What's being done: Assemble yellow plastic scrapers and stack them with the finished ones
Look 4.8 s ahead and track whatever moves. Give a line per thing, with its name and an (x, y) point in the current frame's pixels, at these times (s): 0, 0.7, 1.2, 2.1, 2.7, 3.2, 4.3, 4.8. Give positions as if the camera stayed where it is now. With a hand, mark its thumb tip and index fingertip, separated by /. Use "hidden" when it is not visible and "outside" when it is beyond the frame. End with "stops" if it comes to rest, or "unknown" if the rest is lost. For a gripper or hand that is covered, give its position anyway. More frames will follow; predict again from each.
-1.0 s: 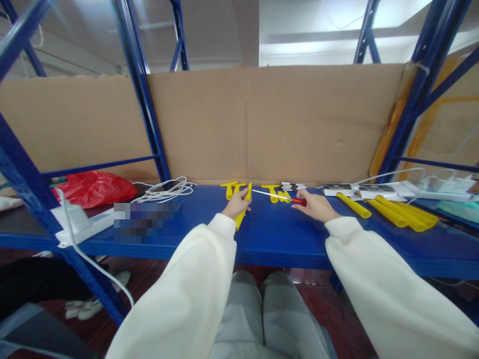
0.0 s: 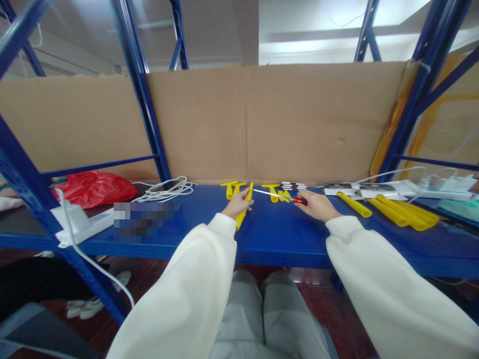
yellow plastic scraper: (244, 209) (244, 209) (243, 209) (252, 209) stops
red-handled screwdriver: (290, 198) (290, 199) (294, 197) (305, 205) (306, 205) (325, 206) stops
left hand: (253, 201)/(250, 185) (254, 203)/(250, 189) (251, 199)/(247, 188) (254, 203)/(253, 195) (247, 197)/(253, 194) (251, 195)/(258, 193) (254, 194)/(261, 192) (253, 201)/(252, 203)
right hand: (296, 201)/(299, 203) (297, 202)/(299, 203) (302, 200)/(302, 199) (314, 207)/(313, 206) (309, 202)/(307, 200) (303, 189)/(304, 190) (296, 175)/(301, 171) (297, 179)/(303, 179)

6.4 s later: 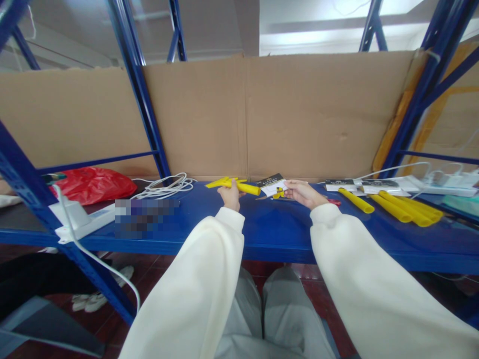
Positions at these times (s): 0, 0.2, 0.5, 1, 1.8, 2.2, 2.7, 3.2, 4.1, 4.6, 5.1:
yellow plastic scraper: (238, 186) (240, 185) (245, 187) (269, 200) (278, 203) (283, 204) (285, 206) (283, 207) stops
black and white card sleeve: (273, 185) (266, 188) (264, 189) (264, 189) (266, 186) (268, 185) (266, 188) (265, 191) (261, 191) (259, 188) (259, 195)
left hand: (234, 176)/(232, 180) (243, 180)/(242, 182) (244, 182)/(244, 181) (258, 186)/(258, 182) (252, 182)/(255, 181) (256, 175)/(259, 182) (263, 191)/(259, 186) (260, 193)/(256, 186) (254, 191)/(251, 186) (249, 188)/(248, 182) (250, 191)/(249, 186)
right hand: (281, 184)/(282, 183) (277, 186)/(277, 186) (276, 187)/(275, 188) (273, 190)/(276, 189) (275, 186)/(279, 186) (276, 185)/(283, 186) (276, 184)/(282, 185) (275, 189)/(276, 186) (267, 202)/(273, 191) (270, 204)/(261, 193) (270, 205)/(258, 199)

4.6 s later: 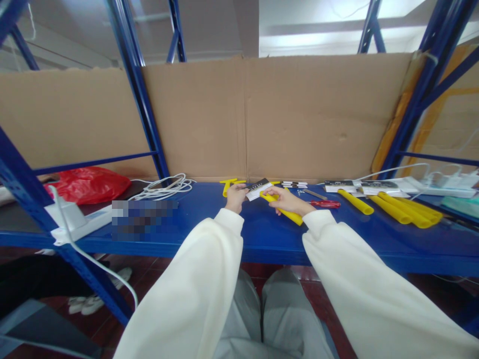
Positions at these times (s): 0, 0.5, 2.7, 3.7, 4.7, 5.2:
yellow plastic scraper: (280, 205) (281, 208) hidden (372, 203) stops
black and white card sleeve: (259, 189) (258, 196) hidden (355, 185) stops
yellow plastic scraper: (274, 183) (274, 183) (274, 183) (274, 183) (265, 190) (264, 190)
left hand: (249, 189)/(247, 183) (249, 192)/(248, 187) (254, 191)/(251, 187) (252, 198)/(254, 192) (259, 205)/(264, 194) (259, 202)/(264, 195)

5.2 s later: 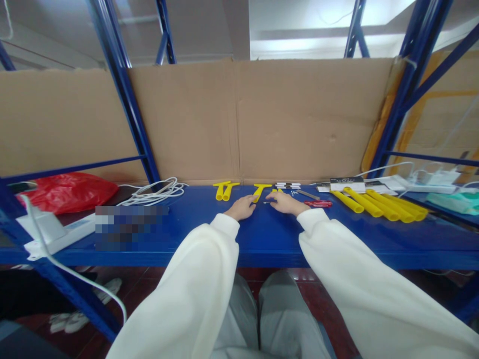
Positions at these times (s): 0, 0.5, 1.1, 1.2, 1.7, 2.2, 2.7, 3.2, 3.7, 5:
yellow plastic scraper: (258, 192) (256, 195) (256, 195) (256, 195) (254, 198) (252, 199) (248, 199) (248, 200) (248, 200) (252, 201)
metal scraper blade: hidden hidden hidden hidden hidden hidden (306, 193) (306, 192) (307, 187) (273, 196)
left hand: (254, 204)/(259, 197) (249, 200)/(253, 200) (246, 204)/(251, 203) (245, 204)/(250, 202) (246, 196)/(244, 203) (248, 203)/(249, 196) (244, 205)/(242, 199) (242, 205)/(244, 199) (242, 205)/(245, 199) (256, 202)/(255, 201)
right hand: (272, 202)/(263, 199) (285, 201)/(285, 203) (306, 195)/(301, 194) (307, 197)/(301, 195) (307, 200)/(304, 197) (309, 196)/(309, 194) (303, 193)/(311, 193) (303, 192)/(310, 193) (310, 188)/(308, 187) (272, 199)/(280, 201)

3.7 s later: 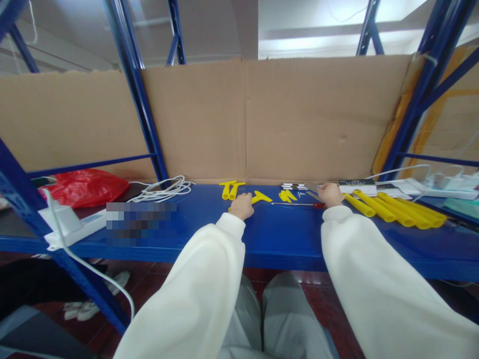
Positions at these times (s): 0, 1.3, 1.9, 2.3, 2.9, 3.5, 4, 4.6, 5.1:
yellow plastic scraper: (254, 199) (258, 201) (261, 203) (263, 203) (264, 202) (258, 204) stops
metal scraper blade: (314, 188) (279, 196) (284, 199) (288, 201) (290, 198) (283, 199) (275, 192) stops
left hand: (248, 205)/(251, 199) (262, 202)/(261, 201) (264, 205)/(266, 203) (267, 207)/(268, 204) (269, 205)/(271, 202) (270, 204)/(281, 201) (263, 201)/(276, 195) stops
right hand: (317, 189)/(316, 189) (278, 200)/(287, 201) (275, 196)/(287, 199) (275, 191)/(286, 195) (279, 187)/(284, 191) (273, 189)/(283, 194) (275, 202)/(281, 204) (276, 198)/(284, 204) (276, 199)/(286, 206)

